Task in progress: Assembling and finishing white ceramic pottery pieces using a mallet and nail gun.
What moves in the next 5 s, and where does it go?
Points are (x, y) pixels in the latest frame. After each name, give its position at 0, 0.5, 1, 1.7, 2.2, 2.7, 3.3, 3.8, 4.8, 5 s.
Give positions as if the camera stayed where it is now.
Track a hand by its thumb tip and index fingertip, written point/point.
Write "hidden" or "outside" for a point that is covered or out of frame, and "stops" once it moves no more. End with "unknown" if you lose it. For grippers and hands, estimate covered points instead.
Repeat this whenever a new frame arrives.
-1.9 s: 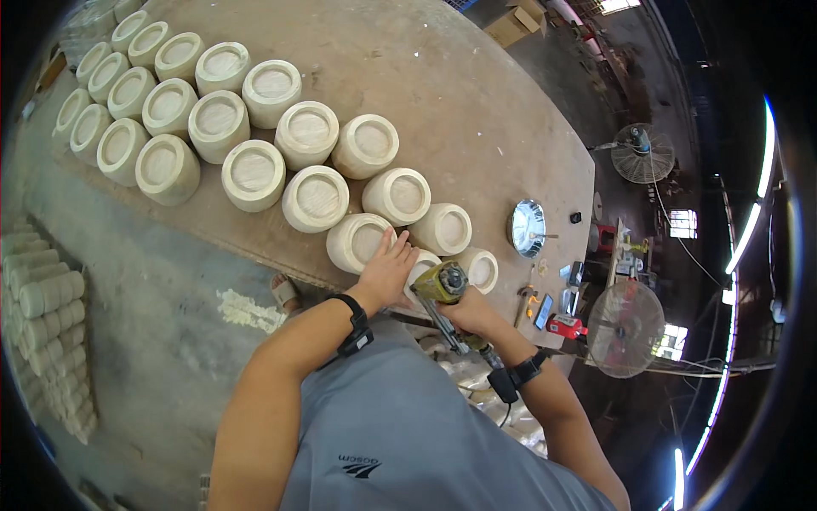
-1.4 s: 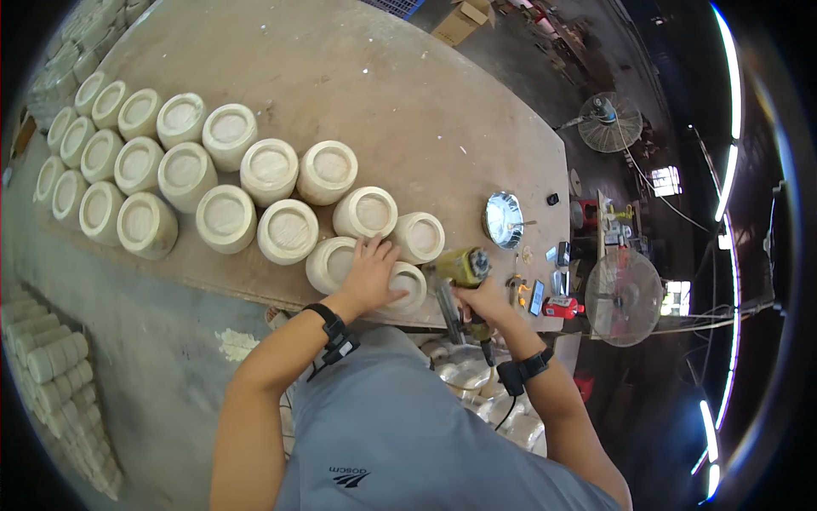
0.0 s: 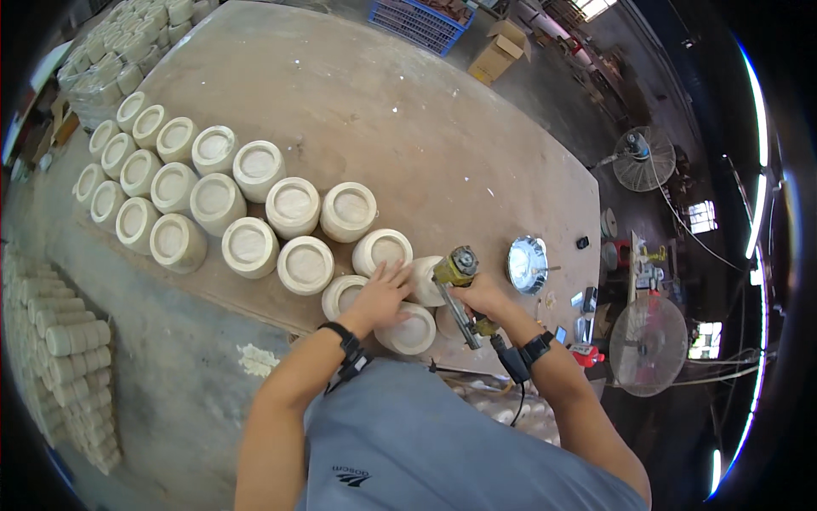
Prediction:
olive-green nail gun: (457, 284) (423, 244) (408, 259) (394, 290) (390, 311) (389, 317) (407, 325) (361, 293) (336, 288) (347, 279)
left hand: (405, 319)/(414, 282) (380, 313)/(385, 272) (382, 313)/(391, 278) (354, 330)/(352, 274) (359, 326)/(358, 271) (345, 328)/(354, 277) (312, 302)/(324, 252) (310, 294)/(321, 244) (308, 300)/(320, 249) (303, 297)/(314, 251)
right hand: (448, 290)/(457, 299) (412, 251)/(424, 265) (402, 270)/(412, 278) (385, 301)/(396, 297) (383, 326)/(393, 325) (382, 334)/(390, 325) (400, 339)/(408, 342) (350, 300)/(359, 312) (327, 296)/(346, 307) (337, 290)/(347, 296)

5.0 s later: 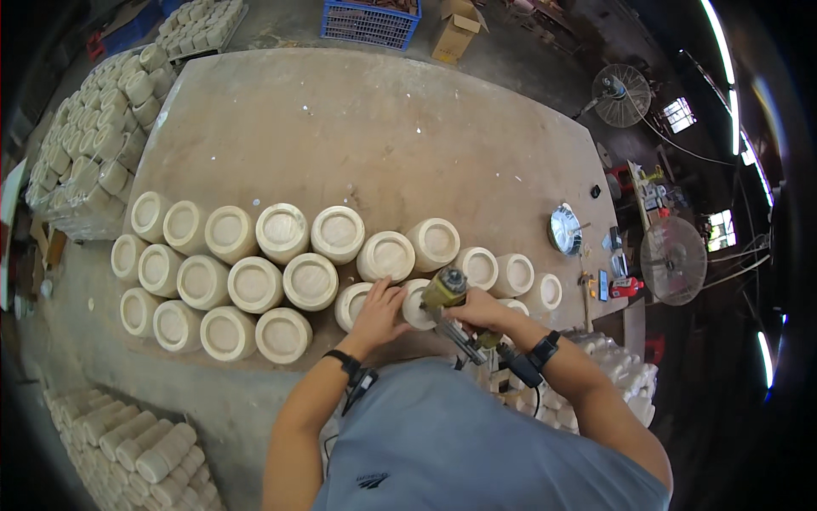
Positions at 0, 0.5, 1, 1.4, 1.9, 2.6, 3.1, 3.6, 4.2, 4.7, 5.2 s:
olive-green nail gun: (448, 301) (462, 231) (455, 238) (450, 243) (411, 237) (404, 253) (394, 280) (395, 288) (385, 314) (370, 323) (331, 320)
left hand: (408, 330)/(405, 288) (341, 373)/(323, 341) (319, 392)/(303, 372) (318, 394)/(304, 374) (314, 402)/(298, 386) (316, 396)/(302, 380) (350, 341)/(331, 305) (365, 329)/(349, 290) (348, 337)/(334, 299) (276, 360)/(257, 310) (300, 358)/(289, 305)
right hand: (445, 314)/(452, 316) (457, 241)/(466, 249) (450, 245)/(459, 253) (446, 255)/(454, 261) (411, 251)/(425, 258) (403, 268)/(416, 272) (398, 296)/(403, 294) (392, 302)/(403, 304) (383, 331)/(400, 333) (369, 348)/(379, 338) (326, 336)/(346, 332)

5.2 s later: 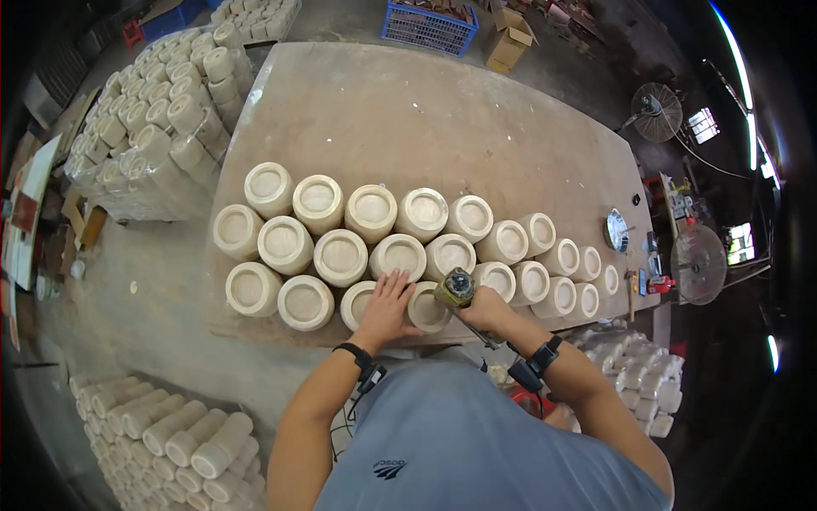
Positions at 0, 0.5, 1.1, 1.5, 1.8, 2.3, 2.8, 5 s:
olive-green nail gun: (457, 296) (443, 312) (477, 247) (473, 246) (464, 259) (498, 215) (492, 210) (432, 235)
left hand: (420, 334)/(414, 284) (418, 334)/(415, 285) (416, 335)/(410, 287) (418, 335)/(411, 286) (420, 334)/(413, 286) (396, 341)/(382, 297) (347, 381)/(317, 358) (339, 329)/(297, 298)
right hand: (455, 310)/(467, 307) (444, 328)/(453, 318) (473, 258)/(484, 266) (469, 257)/(483, 266) (463, 272)/(474, 276) (490, 221)/(500, 231) (486, 216)/(495, 226) (425, 250)/(436, 251)

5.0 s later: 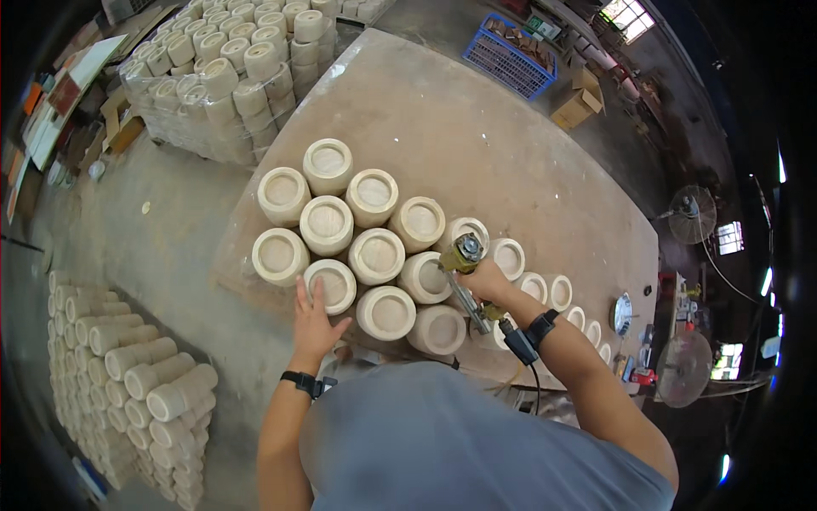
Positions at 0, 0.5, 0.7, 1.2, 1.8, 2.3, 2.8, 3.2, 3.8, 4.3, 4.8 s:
olive-green nail gun: (465, 266) (453, 282) (450, 289) (419, 299) (407, 325) (380, 292) (365, 316) (395, 297) (422, 262) (417, 264) (461, 224)
left hand: (347, 323)/(317, 280) (358, 327)/(322, 279) (359, 328)/(325, 278) (355, 327)/(322, 278) (344, 333)/(322, 280) (330, 318)/(334, 269) (335, 320)/(342, 272) (332, 319)/(338, 269) (326, 320)/(333, 272) (323, 318)/(330, 272) (280, 306)/(264, 263)
right hand: (455, 277)/(462, 281) (445, 292)/(457, 300) (442, 300)/(456, 304) (412, 315)/(425, 307) (402, 345)/(418, 340) (366, 308)/(383, 303) (349, 330)/(367, 328) (379, 304)/(391, 317) (409, 268)/(423, 284) (406, 275)/(417, 287) (450, 228)/(459, 238)

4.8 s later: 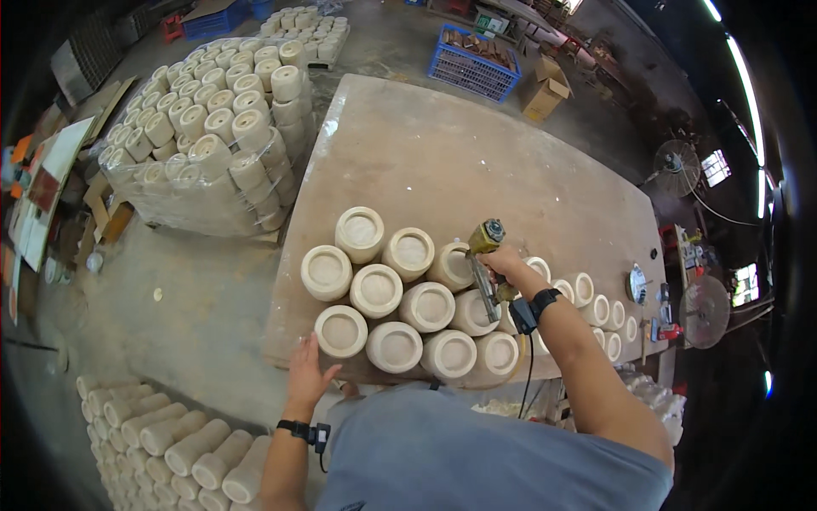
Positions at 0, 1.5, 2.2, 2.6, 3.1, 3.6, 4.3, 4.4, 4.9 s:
olive-green nail gun: (485, 252) (428, 237) (411, 274) (412, 280) (404, 297) (379, 316) (375, 319) (373, 293) (368, 259)
left hand: (341, 370)/(314, 335) (330, 368)/(309, 337) (337, 368)/(326, 336) (347, 361)/(330, 317) (350, 359)/(332, 316) (353, 358)/(337, 315) (349, 357)/(339, 319) (343, 345)/(332, 311) (344, 301)/(323, 261)
right hand: (477, 258)/(487, 265) (421, 247)/(435, 254) (403, 285)/(419, 290) (405, 293)/(424, 300) (396, 314)/(417, 318) (373, 332)/(387, 325) (369, 337)/(392, 338) (362, 303)/(383, 309) (357, 271)/(376, 279)

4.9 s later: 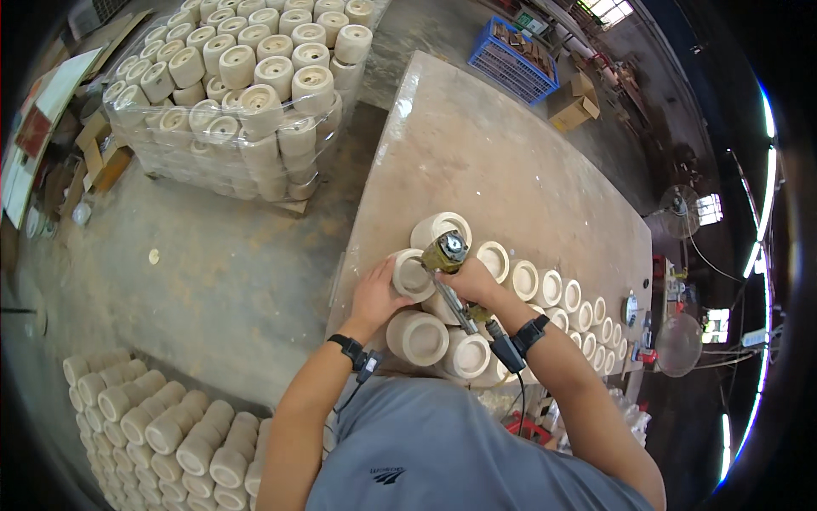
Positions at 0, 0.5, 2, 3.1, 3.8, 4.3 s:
olive-green nail gun: (448, 264) (434, 282) (482, 260) (484, 450) (483, 478) (522, 465)
left hand: (412, 301)/(393, 257) (412, 306)/(392, 261) (396, 309)/(374, 272) (392, 398)/(389, 384) (451, 413)/(447, 397) (519, 399)/(517, 389)
right hand: (438, 275)/(451, 285) (432, 300)/(443, 301) (473, 268)/(481, 283) (471, 459)/(479, 445) (465, 490)/(466, 482) (505, 475)/(503, 473)

